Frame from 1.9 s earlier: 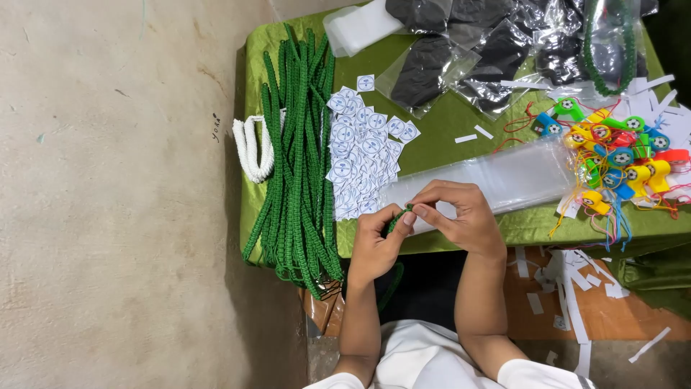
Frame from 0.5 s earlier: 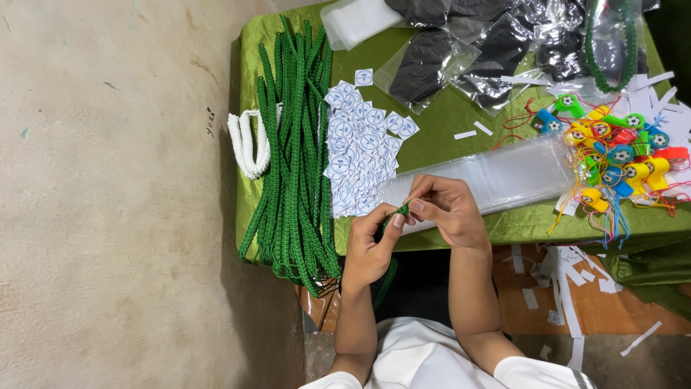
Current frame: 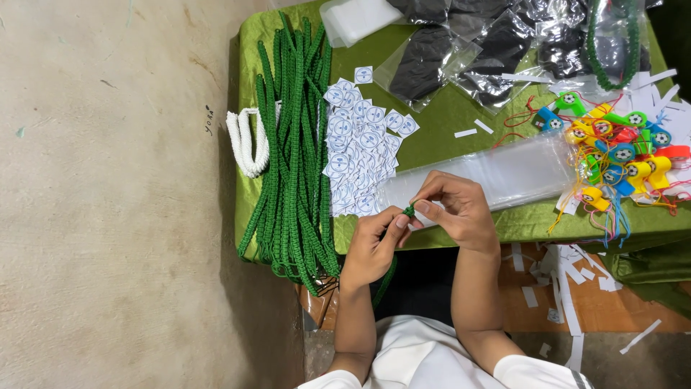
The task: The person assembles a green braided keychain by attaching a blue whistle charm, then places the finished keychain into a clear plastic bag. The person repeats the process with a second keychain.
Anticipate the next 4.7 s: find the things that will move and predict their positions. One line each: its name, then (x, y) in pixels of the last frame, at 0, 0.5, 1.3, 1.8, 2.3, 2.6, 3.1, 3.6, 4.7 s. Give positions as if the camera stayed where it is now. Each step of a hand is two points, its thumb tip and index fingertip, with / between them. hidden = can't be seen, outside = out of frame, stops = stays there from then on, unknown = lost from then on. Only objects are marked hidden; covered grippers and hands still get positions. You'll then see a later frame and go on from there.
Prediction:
green braided cord: (408, 212) (385, 228) (387, 226) (403, 211) (413, 207) (409, 203) (416, 201) (422, 193) (429, 188)
left hand: (403, 211)/(418, 236) (408, 211)/(409, 239) (407, 207)/(411, 236) (407, 212)/(412, 235) (409, 218)/(423, 218) (413, 213)/(410, 238) (411, 214)/(427, 215) (412, 213)/(418, 222) (412, 213)/(418, 222)
right hand: (415, 204)/(413, 206) (418, 201)/(417, 202) (413, 204)/(411, 206) (425, 196)/(420, 193) (433, 188)/(429, 194) (411, 204)/(414, 209) (418, 199)/(417, 208) (411, 201)/(404, 207) (424, 192)/(413, 199)

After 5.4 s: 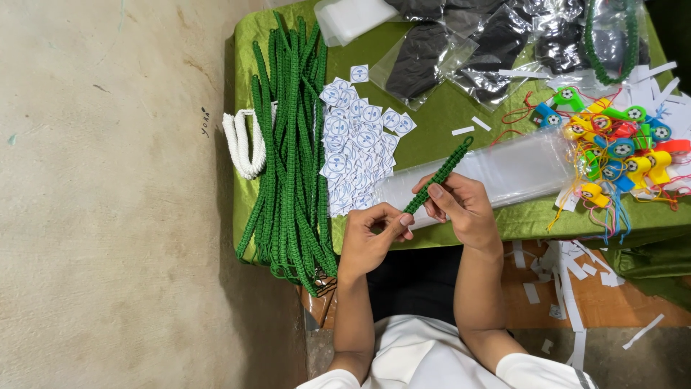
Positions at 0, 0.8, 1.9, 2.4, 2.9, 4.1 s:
green braided cord: (432, 184) (431, 182) (396, 205) (394, 209) (398, 212) (396, 202)
left hand: (412, 217)/(412, 226) (412, 217)/(412, 224) (386, 198)/(391, 195) (364, 200)/(367, 196) (369, 199)/(388, 201) (400, 205)/(396, 186)
right hand: (434, 186)/(419, 188) (432, 187)/(417, 191) (396, 211)/(400, 232) (408, 215)/(406, 230) (414, 215)/(403, 225) (408, 209)/(391, 205)

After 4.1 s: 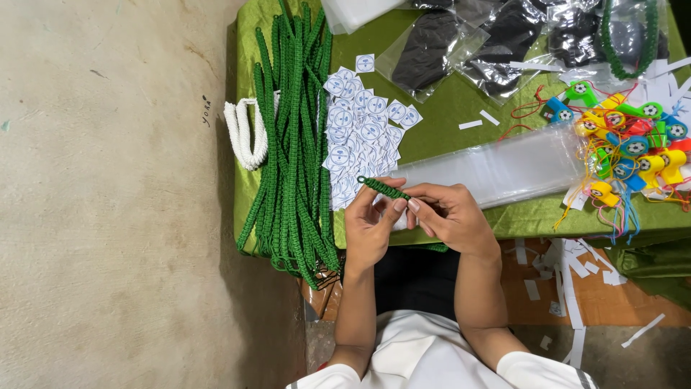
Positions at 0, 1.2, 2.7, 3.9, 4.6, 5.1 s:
green braided cord: (401, 197) (406, 179) (408, 179) (402, 175) (411, 178) (416, 178)
left hand: (405, 199)/(401, 180) (410, 188)/(413, 161) (406, 207)/(387, 162) (398, 188)/(409, 200) (410, 196)/(420, 205) (409, 201)/(422, 206)
right hand: (413, 203)/(395, 200) (415, 181)/(400, 180) (414, 190)/(413, 149) (404, 200)/(396, 171) (411, 192)/(398, 172) (416, 193)/(406, 168)

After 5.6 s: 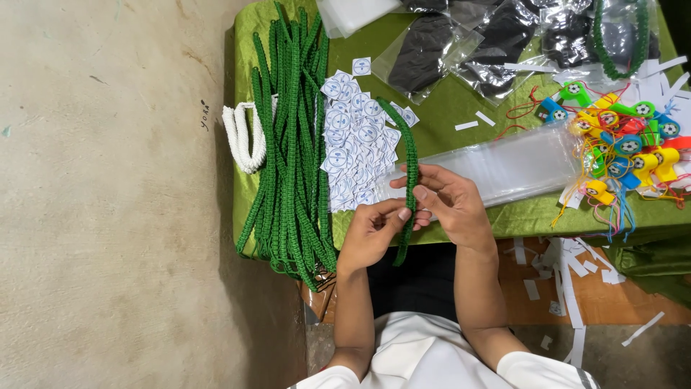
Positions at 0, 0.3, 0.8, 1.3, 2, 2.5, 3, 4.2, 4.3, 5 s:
green braided cord: (412, 178) (406, 173) (411, 168) (407, 158) (407, 148) (394, 144) (395, 143) (388, 139) (388, 140) (395, 140)
left hand: (409, 206)/(421, 206) (404, 199)/(418, 199) (411, 212)/(423, 209) (407, 215)/(418, 211) (403, 205)/(420, 210) (403, 211)/(417, 207) (404, 215)/(417, 211) (409, 235)/(417, 220) (412, 241)/(421, 223) (419, 242)/(422, 234)
right hand: (413, 195)/(404, 169) (408, 207)/(399, 179) (414, 203)/(403, 180) (415, 196)/(404, 174) (411, 207)/(404, 177) (408, 212)/(398, 186) (409, 219)/(400, 190) (407, 234)/(400, 194) (409, 230)/(402, 189) (411, 214)/(398, 190)

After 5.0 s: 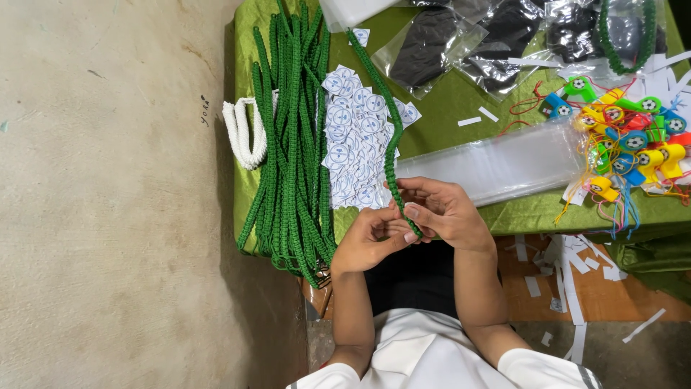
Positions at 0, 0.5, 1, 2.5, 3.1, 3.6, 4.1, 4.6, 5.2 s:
green braided cord: (396, 135) (396, 129) (376, 135) (384, 143) (388, 147) (396, 163) (395, 167) (403, 175) (401, 178)
left hand: (420, 239)/(423, 230) (416, 232)/(421, 226) (407, 221)/(416, 215) (422, 234)/(427, 224) (419, 231)/(426, 219) (420, 233)/(426, 234) (405, 221)/(415, 218) (418, 233)/(426, 226) (407, 227)/(416, 220)
right hand: (412, 210)/(399, 186) (399, 212)/(400, 175) (413, 226)/(400, 188) (414, 213)/(406, 182) stops

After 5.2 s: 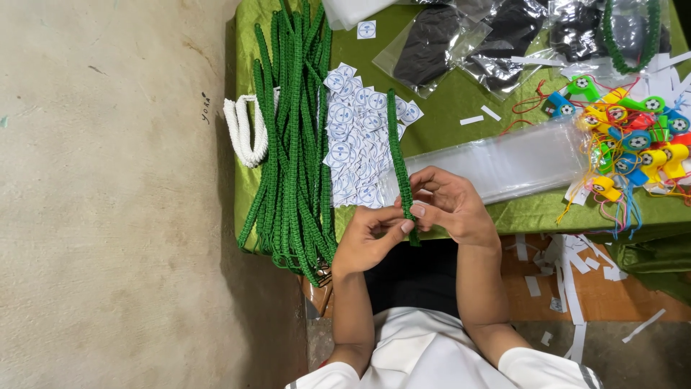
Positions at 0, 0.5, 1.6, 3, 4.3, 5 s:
green braided cord: (402, 176) (404, 176) (406, 159) (409, 162) (413, 194) (415, 215)
right hand: (412, 209)/(409, 190) (412, 210)/(410, 189) (414, 216)/(409, 194) (414, 203)/(404, 206) stops

